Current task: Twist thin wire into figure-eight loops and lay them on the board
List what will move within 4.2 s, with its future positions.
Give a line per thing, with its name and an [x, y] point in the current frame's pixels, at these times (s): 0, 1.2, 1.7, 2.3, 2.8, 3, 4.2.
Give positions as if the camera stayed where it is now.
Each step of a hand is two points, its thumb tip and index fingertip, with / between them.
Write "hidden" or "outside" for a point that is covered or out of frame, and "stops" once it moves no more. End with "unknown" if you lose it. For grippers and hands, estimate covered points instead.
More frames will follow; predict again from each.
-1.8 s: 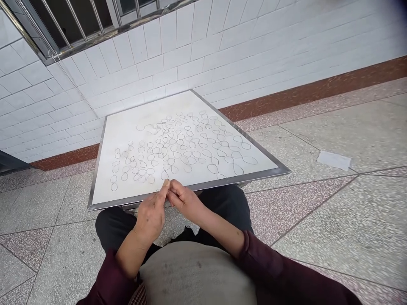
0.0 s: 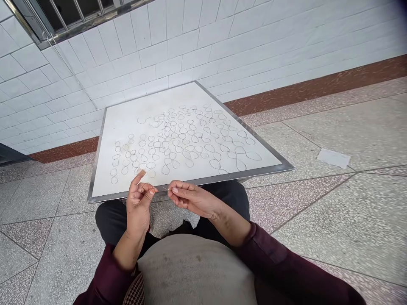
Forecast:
thin wire twisted into a figure-eight: [162, 190] [162, 189] [164, 195] [165, 193] [179, 182] [176, 182] [163, 189]
left hand: [154, 188]/[143, 171] [153, 188]/[143, 172] [164, 194]/[153, 172] [164, 191]/[153, 172] [169, 199]/[167, 189] [165, 196]/[165, 187] [163, 193]/[168, 185]
right hand: [171, 188]/[170, 196] [169, 193]/[170, 197] [164, 196]/[165, 197] [166, 191]/[167, 195] [183, 172]/[183, 175] [181, 173]/[181, 176] [167, 185]/[167, 191]

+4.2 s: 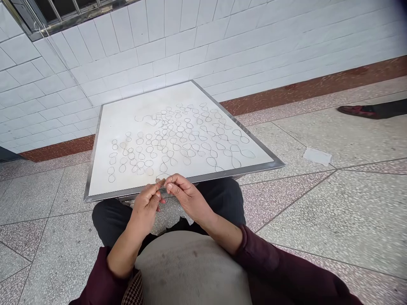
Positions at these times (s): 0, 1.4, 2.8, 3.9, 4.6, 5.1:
thin wire twisted into a figure-eight: [163, 186] [173, 178] [170, 181] [164, 185] [162, 185] [159, 184]
left hand: [162, 190]/[168, 182] [179, 182]/[173, 167] [174, 185]/[162, 160] [177, 190]/[161, 166] [162, 184]/[147, 164] [156, 181]/[141, 165]
right hand: [167, 182]/[167, 188] [175, 176]/[176, 181] [173, 181]/[173, 186] [168, 182]/[169, 187] [171, 186]/[165, 190] [170, 187]/[165, 187]

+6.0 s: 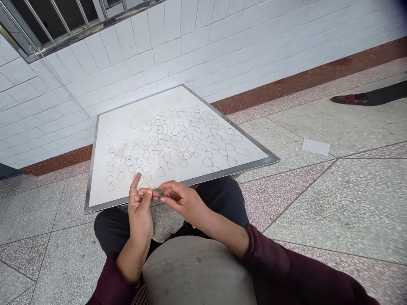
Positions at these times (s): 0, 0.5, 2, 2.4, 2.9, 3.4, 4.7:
thin wire twisted into a figure-eight: [153, 191] [160, 194] [164, 192] [164, 193] [162, 193] [161, 197] [158, 196]
left hand: [149, 188]/[140, 174] [162, 192]/[153, 174] [166, 198]/[154, 176] [167, 199]/[157, 178] [162, 196]/[154, 178] [163, 196]/[154, 178] [155, 193]/[145, 178]
right hand: [163, 198]/[159, 190] [163, 193]/[160, 195] [165, 190]/[167, 193] [165, 192]/[167, 195] [164, 191]/[165, 193] [163, 195]/[162, 198] [164, 191]/[162, 194]

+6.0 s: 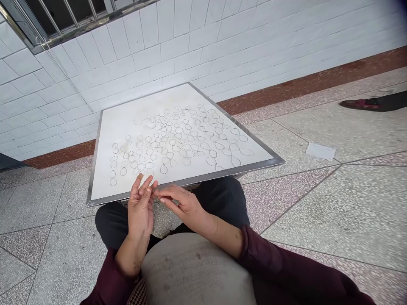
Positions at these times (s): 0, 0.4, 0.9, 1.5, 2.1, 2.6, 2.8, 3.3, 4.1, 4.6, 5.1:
thin wire twisted into a figure-eight: [153, 191] [155, 191] [156, 191] [153, 191] [158, 194] [163, 200] [163, 199] [163, 199] [164, 201] [161, 201] [160, 202]
left hand: [151, 186]/[142, 174] [148, 190]/[142, 177] [149, 188]/[141, 179] [151, 189]/[138, 177] [156, 194]/[143, 178] [163, 197]/[152, 180] [164, 197]/[153, 182] [165, 199]/[155, 182] [169, 205]/[161, 184] stops
right hand: [162, 198]/[155, 196] [164, 198]/[154, 198] [163, 196]/[159, 186] [160, 199]/[158, 191] [161, 196]/[158, 191] [163, 195]/[164, 196] [163, 194]/[165, 195] [164, 193]/[165, 195] [165, 195]/[163, 197] [163, 197]/[162, 200] [163, 197]/[163, 201]

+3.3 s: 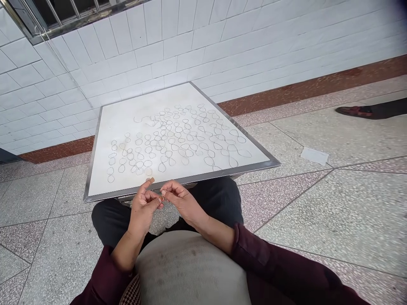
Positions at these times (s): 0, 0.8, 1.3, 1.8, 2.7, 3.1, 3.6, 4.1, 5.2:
thin wire twisted into a figure-eight: [161, 197] [162, 198] [159, 198] [157, 199] [158, 196] [159, 196] [155, 194] [155, 193] [142, 152]
left hand: [163, 196]/[153, 179] [166, 202]/[159, 181] [165, 205]/[156, 181] [166, 204]/[156, 181] [163, 202]/[156, 181] [163, 202]/[156, 181] [154, 193]/[144, 179] [153, 191]/[145, 178] [109, 207]/[111, 202]
right hand: [162, 190]/[163, 193] [163, 193]/[161, 194] [161, 194]/[160, 197] [161, 194]/[161, 198] [161, 190]/[158, 193] [164, 191]/[158, 192] [160, 195]/[161, 199] [160, 192]/[160, 196] [145, 151]/[145, 154]

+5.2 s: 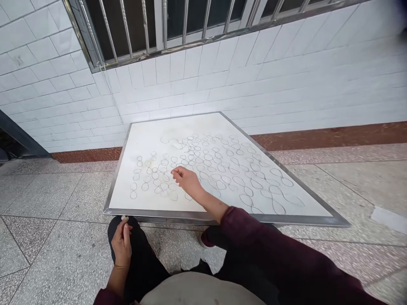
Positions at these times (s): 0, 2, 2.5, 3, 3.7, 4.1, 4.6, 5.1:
thin curved wire strand: [166, 140] [166, 140] [165, 141] [162, 138] [187, 208] [195, 205] [208, 207] [202, 204]
right hand: [174, 173]/[172, 176] [175, 146]/[176, 146] [166, 146]/[167, 144] [167, 139]/[165, 140] [186, 193]/[187, 196] [201, 204]/[196, 206] [215, 202]/[208, 205] [206, 208]/[198, 209]

